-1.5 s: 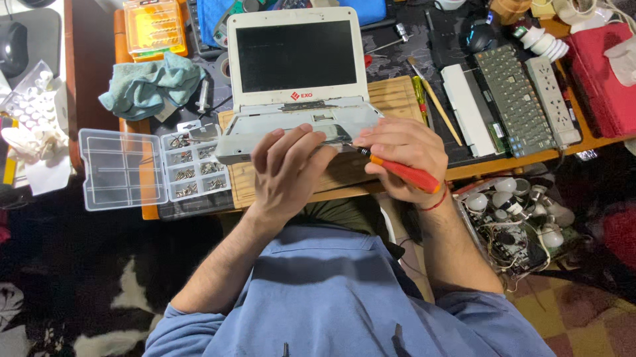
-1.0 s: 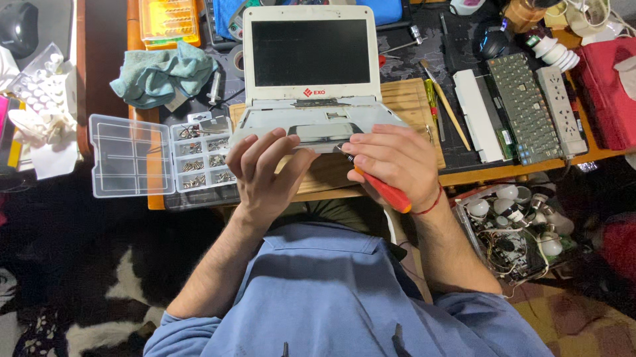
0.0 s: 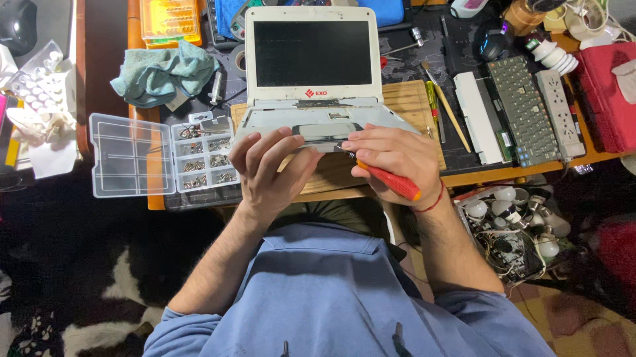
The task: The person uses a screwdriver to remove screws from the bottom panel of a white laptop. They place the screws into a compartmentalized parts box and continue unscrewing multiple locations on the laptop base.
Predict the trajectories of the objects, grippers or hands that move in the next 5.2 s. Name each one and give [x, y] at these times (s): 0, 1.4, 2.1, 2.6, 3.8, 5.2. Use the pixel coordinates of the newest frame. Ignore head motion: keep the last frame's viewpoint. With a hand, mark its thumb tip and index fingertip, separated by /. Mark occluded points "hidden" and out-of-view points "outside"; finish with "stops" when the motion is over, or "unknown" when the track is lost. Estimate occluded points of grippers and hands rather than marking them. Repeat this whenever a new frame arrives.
white EXO laptop: [317, 99] [315, 96] [317, 95] [318, 96] [320, 99] [296, 100]
red and orange screwdriver: [388, 179] [386, 164] [413, 163] [405, 169] [374, 204] [318, 174]
left hand: [314, 153]/[315, 152] [292, 153]/[253, 136] [316, 157]/[294, 151] [316, 150]/[298, 134] [313, 143]/[298, 133] [283, 154]/[246, 116]
right hand: [347, 167]/[350, 157] [342, 160]/[346, 149] [369, 159]/[376, 148] [363, 163]/[368, 152] [345, 168]/[348, 168] [278, 171]/[281, 157]

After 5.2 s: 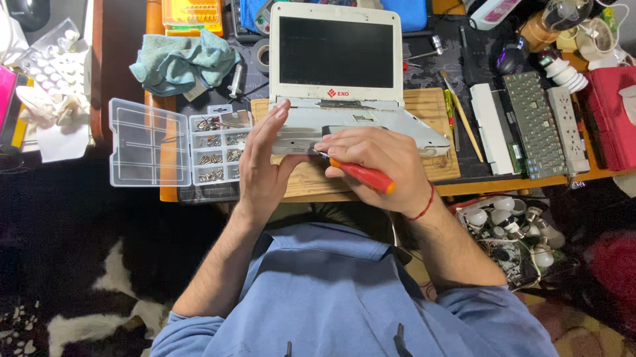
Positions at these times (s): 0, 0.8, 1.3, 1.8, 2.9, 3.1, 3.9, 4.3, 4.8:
white EXO laptop: [338, 99] [338, 101] [340, 100] [334, 97] [323, 102] stops
red and orange screwdriver: [361, 175] [354, 183] [358, 179] [349, 178] [354, 177] [357, 163] [339, 208] [334, 212] [348, 132]
left hand: [312, 152]/[282, 111] [311, 155]/[290, 113] [311, 152]/[285, 108] [298, 153]/[270, 123] [299, 158]/[270, 144] [297, 156]/[271, 143] [294, 152]/[266, 148] [300, 154]/[265, 151] [305, 157]/[263, 152]
right hand: [319, 170]/[324, 156] [317, 171]/[315, 159] [315, 171]/[323, 157] [311, 169]/[317, 156] [311, 173]/[318, 162] [314, 162]/[322, 152] [304, 175]/[308, 167] [303, 176]/[309, 172] [309, 152]/[316, 136]

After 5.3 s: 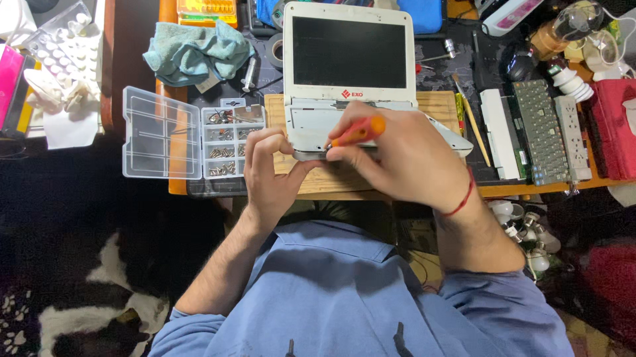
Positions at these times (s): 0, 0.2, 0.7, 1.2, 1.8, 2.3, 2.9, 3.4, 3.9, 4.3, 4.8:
white EXO laptop: [353, 100] [352, 100] [353, 101] [354, 101] [360, 99] [360, 100] [363, 99] [378, 100] [401, 103] [427, 102] [433, 100]
red and orange screwdriver: [358, 133] [353, 161] [356, 209] [397, 164] [393, 170] [375, 207] [401, 192] [483, 185] [519, 185] [518, 170] [513, 166]
left hand: [324, 163]/[285, 154] [319, 154]/[287, 151] [322, 156]/[287, 150] [323, 156]/[286, 149] [326, 158]/[286, 149] [326, 155]/[286, 147] [324, 155]/[285, 146] [327, 164]/[294, 158] [382, 185]/[375, 183] [433, 167]/[442, 169] [446, 158]/[467, 153]
right hand: [332, 150]/[337, 140] [322, 170]/[333, 152] [323, 176]/[327, 166] [350, 163]/[360, 150] [357, 165]/[361, 154] [342, 168]/[346, 162] [352, 179]/[364, 161] [438, 173]/[452, 158] [493, 168]/[499, 157] [500, 157]/[496, 148] [490, 155]/[505, 153]

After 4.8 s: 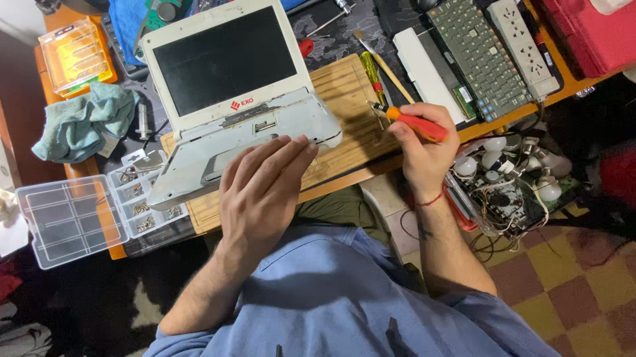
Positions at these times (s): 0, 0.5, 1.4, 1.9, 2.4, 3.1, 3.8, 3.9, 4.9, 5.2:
white EXO laptop: [244, 110] [238, 114] [237, 122] [228, 104] [230, 103] [237, 102] stops
red and orange screwdriver: [416, 125] [372, 133] [346, 149] [328, 139] [328, 143] [333, 123] [318, 117] stops
left hand: [297, 161]/[313, 151] [181, 165]/[175, 156] [217, 207]/[178, 168] [246, 211]/[177, 151] [252, 213]/[187, 150] [248, 188]/[194, 141] [237, 166]/[191, 129] [236, 164]/[192, 128] [200, 163]/[196, 147] [201, 162]/[198, 148]
right hand: [386, 122]/[406, 112] [351, 132]/[348, 113] [330, 154]/[329, 130] [315, 142]/[308, 125] [315, 144]/[306, 133] [322, 129]/[313, 112] [311, 123]/[297, 105] [309, 120]/[295, 104] [312, 122]/[303, 104] [308, 126]/[299, 108]

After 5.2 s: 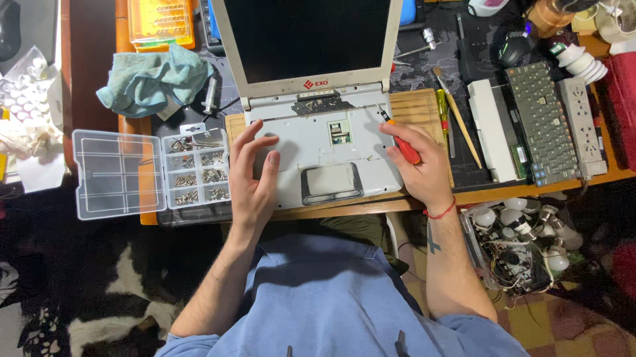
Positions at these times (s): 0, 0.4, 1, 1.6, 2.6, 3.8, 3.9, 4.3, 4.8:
red and orange screwdriver: [403, 145] [407, 141] [432, 143] [426, 132] [427, 142] stops
left hand: [276, 154]/[276, 139] [275, 153]/[278, 140] [347, 181]/[350, 165] [379, 199]/[379, 159] [384, 196]/[381, 160] [387, 193]/[381, 160] [388, 192]/[380, 161] [376, 201]/[376, 162] [369, 199]/[365, 158]
right hand: [386, 147]/[383, 128] [388, 145]/[389, 121] [413, 147]/[416, 123] [411, 152]/[409, 130] [391, 201]/[409, 152] [388, 195]/[404, 151] [387, 195]/[401, 153] [384, 196]/[398, 167] [385, 195]/[396, 167]

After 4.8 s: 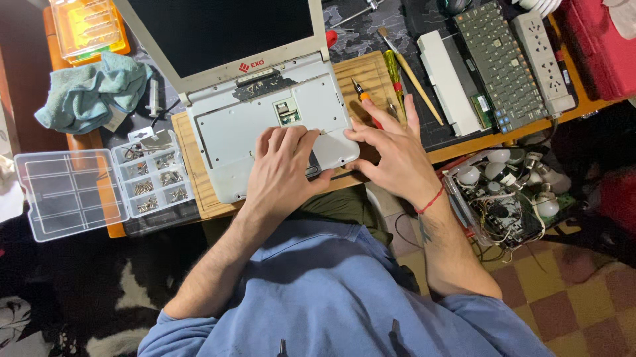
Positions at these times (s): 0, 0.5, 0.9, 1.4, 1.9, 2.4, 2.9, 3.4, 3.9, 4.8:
left hand: [327, 175]/[315, 134] [325, 169]/[316, 134] [325, 174]/[315, 135] [322, 172]/[316, 134] [317, 177]/[319, 135] [316, 175]/[317, 135] [313, 174]/[315, 139] [310, 177]/[308, 140] [261, 156]/[253, 131] [308, 152]/[305, 150]
right hand: [343, 168]/[347, 137] [348, 165]/[347, 135] [349, 165]/[348, 136] [342, 155]/[347, 131] [333, 163]/[333, 139] [324, 168]/[327, 142] [322, 169]/[323, 141] [318, 173]/[319, 140] [305, 156]/[308, 140] [365, 121]/[361, 112]

